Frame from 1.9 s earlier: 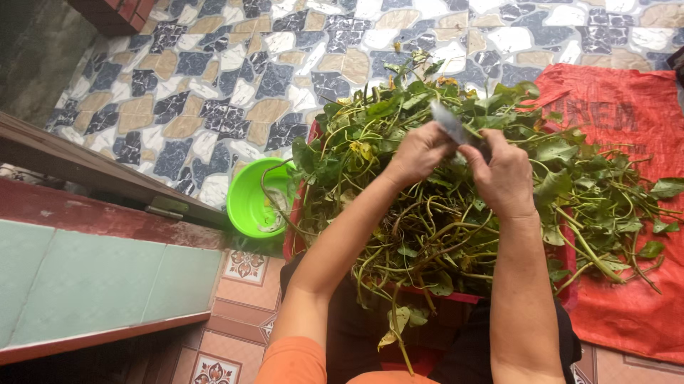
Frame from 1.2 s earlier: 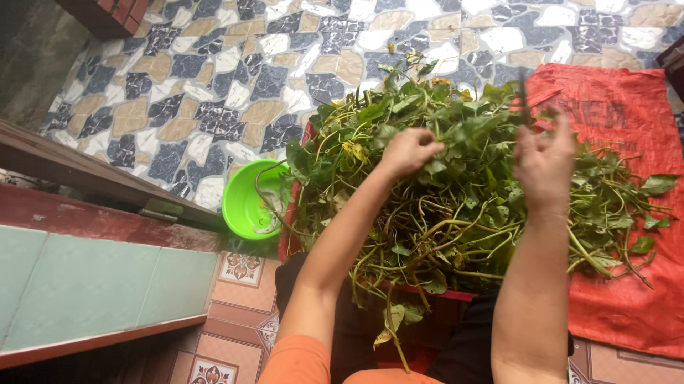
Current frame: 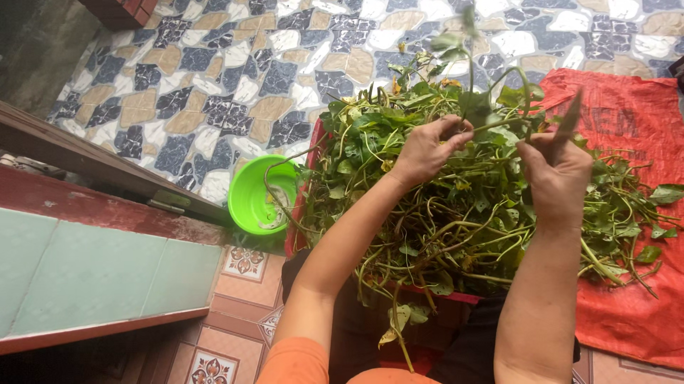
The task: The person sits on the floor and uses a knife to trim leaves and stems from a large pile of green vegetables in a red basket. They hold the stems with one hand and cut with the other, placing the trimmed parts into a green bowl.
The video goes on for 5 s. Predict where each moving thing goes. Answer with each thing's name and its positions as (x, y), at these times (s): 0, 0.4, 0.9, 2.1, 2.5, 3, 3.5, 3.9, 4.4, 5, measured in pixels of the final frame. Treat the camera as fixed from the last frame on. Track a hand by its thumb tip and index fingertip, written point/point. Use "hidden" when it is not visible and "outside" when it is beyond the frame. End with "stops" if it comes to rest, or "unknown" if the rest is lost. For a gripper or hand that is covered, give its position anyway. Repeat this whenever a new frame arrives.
black-handled knife: (558, 143) (504, 144) (505, 160) hidden (523, 154) (525, 157) (540, 151) (549, 157) (545, 153) (541, 147)
branching leafy vine stem: (498, 123) (483, 119) (490, 125) (473, 153) (481, 148) (483, 146) (491, 148) (496, 159) (512, 152) hidden
left hand: (471, 136)/(471, 130) (456, 134)/(453, 134) (483, 159)/(480, 161) (439, 128)/(444, 123) (452, 141)/(451, 138) (451, 177)/(451, 166) (433, 103)/(438, 102) (442, 116)/(437, 84) (455, 123)/(447, 105) (505, 129)/(502, 128)
right hand: (519, 142)/(520, 147) (505, 140)/(498, 124) (528, 129)/(517, 136) (496, 178)/(496, 178) (500, 162)/(501, 171) (502, 160)/(501, 167) (515, 157)/(514, 164) (524, 166)/(528, 158) (543, 152)/(545, 151) (539, 166)/(600, 109)

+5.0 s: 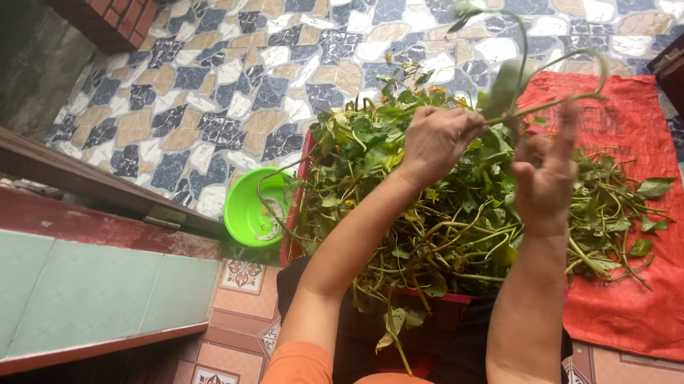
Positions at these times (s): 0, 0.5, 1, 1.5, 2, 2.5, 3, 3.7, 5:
black-handled knife: (519, 144) (513, 136) (560, 114) (562, 119) (565, 126) (569, 133) (509, 147) (526, 148) (586, 164)
curved green vine stem: (526, 111) (589, 149) (605, 148) hidden hidden hidden hidden hidden hidden
forked brown and green vine stem: hidden hidden hidden hidden hidden (573, 99) (546, 114) hidden hidden
left hand: (485, 128)/(483, 127) (472, 145)/(465, 106) (477, 172)/(481, 166) (455, 117)/(464, 113) (424, 143)/(429, 78) (447, 123)/(451, 108) (485, 125)/(484, 123) (497, 122)/(497, 121) (471, 117)/(469, 111)
right hand: (518, 162)/(573, 105) (506, 141)/(540, 134) (552, 122)/(575, 128) (581, 130)/(618, 93) (521, 129)/(542, 128) (598, 131)/(566, 140) (515, 143)/(504, 140) (542, 129)/(520, 142) (616, 131)/(603, 133)

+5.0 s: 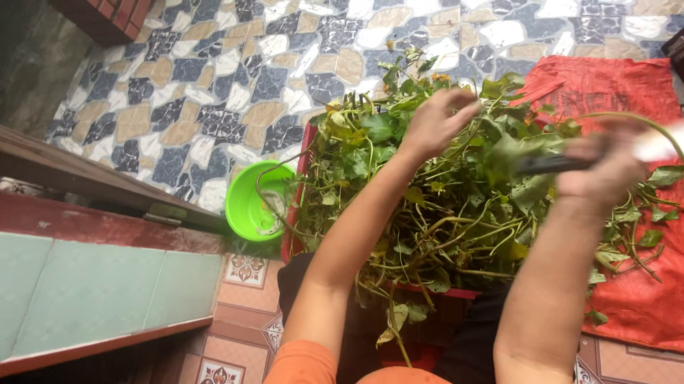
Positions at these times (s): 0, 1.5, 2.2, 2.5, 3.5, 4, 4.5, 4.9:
black-handled knife: (598, 158) hidden hidden hidden (491, 146) (506, 147) (542, 137) (543, 136)
left hand: (478, 110)/(476, 103) (453, 135)/(459, 135) (495, 142)/(501, 144) (491, 90)/(509, 81) (438, 167)/(456, 155) (423, 102)/(428, 103) (429, 134)/(466, 136) (469, 155)/(470, 147)
right hand: (631, 124)/(617, 126) (505, 132)/(554, 91) (650, 70)/(652, 77) outside (479, 157)/(479, 162) (492, 155)/(492, 161) (519, 134)/(520, 138) (520, 133)/(520, 138)

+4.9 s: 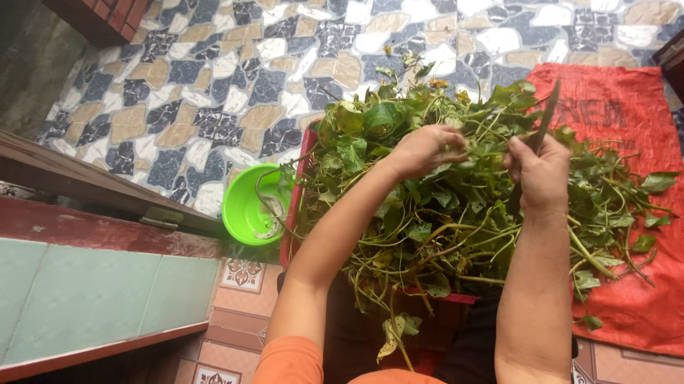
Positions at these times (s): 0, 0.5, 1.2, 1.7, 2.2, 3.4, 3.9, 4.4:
black-handled knife: (537, 141) (594, 131) (532, 140) (514, 131) (559, 138) (570, 143) (554, 133) (515, 143)
left hand: (464, 159)/(465, 151) (498, 37)/(495, 37) (475, 138)/(474, 93) (483, 110)/(487, 112) (427, 119)/(442, 77) (470, 135)/(474, 135) (403, 43)/(404, 43) (492, 128)/(499, 126)
right hand: (514, 138)/(514, 143) (587, 135)/(613, 90) (554, 132)/(521, 141) (530, 134)/(498, 144) (599, 130)/(545, 140) (610, 132)/(564, 142) (564, 136)/(531, 144) (534, 125)/(503, 138)

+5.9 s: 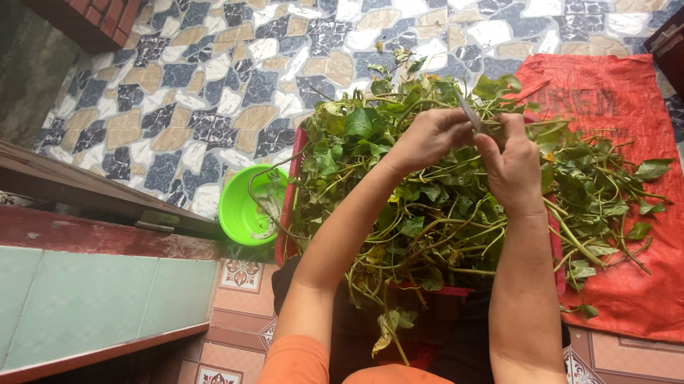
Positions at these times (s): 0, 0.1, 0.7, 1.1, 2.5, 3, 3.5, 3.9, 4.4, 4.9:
black-handled knife: (481, 128) (481, 125) (630, 126) (502, 122) (614, 152) (588, 148) (581, 130) (553, 130) (570, 127) (464, 141)
thin vine stem with a pale leaf: hidden hidden hidden hidden (562, 136) (554, 129) (525, 129) (502, 143) (516, 137) hidden
left hand: (472, 125)/(484, 122) (471, 126)/(471, 124) (418, 37)/(436, 30) (495, 122)/(500, 115) (478, 159)/(485, 136) (446, 153)/(452, 145) (413, 137)/(412, 132) (452, 162)/(444, 88) (442, 143)/(447, 141) (454, 143)/(461, 138)
right hand: (475, 132)/(495, 118) (470, 126)/(502, 121) (601, 120)/(594, 134) (471, 131)/(475, 131) (627, 127)/(617, 141) (590, 121)/(589, 138) (555, 117)/(565, 119) (526, 132)/(531, 133) (536, 111)/(548, 110) (466, 139)/(474, 143)

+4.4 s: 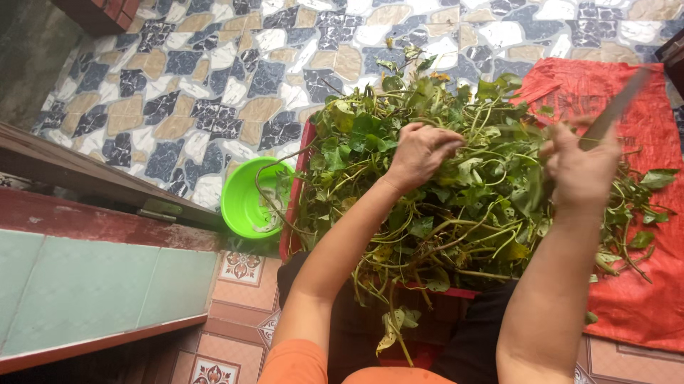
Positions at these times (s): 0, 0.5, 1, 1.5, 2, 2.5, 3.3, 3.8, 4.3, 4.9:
black-handled knife: (591, 137) (482, 145) (612, 136) (604, 137) (622, 173) (630, 152) (640, 125) (624, 138) (608, 152) (483, 136)
thick leafy vine shoot: hidden hidden hidden hidden hidden hidden hidden hidden (511, 44) (483, 129)
left hand: (458, 145)/(462, 144) (472, 146)/(478, 141) (491, 110)/(490, 109) (453, 133)/(473, 113) (513, 158)/(519, 133) (451, 115)/(460, 125) (442, 94)/(446, 103) (448, 122)/(444, 109) (449, 49)/(456, 46) (463, 141)/(469, 133)
right hand: (558, 119)/(569, 119) (484, 143)/(490, 147) (565, 138)/(601, 115) (573, 124)/(560, 139) (656, 138)/(629, 156) (616, 134)/(651, 113) (628, 114)/(664, 112) (589, 121)/(579, 132) (649, 144)/(600, 134) (493, 141)/(482, 124)

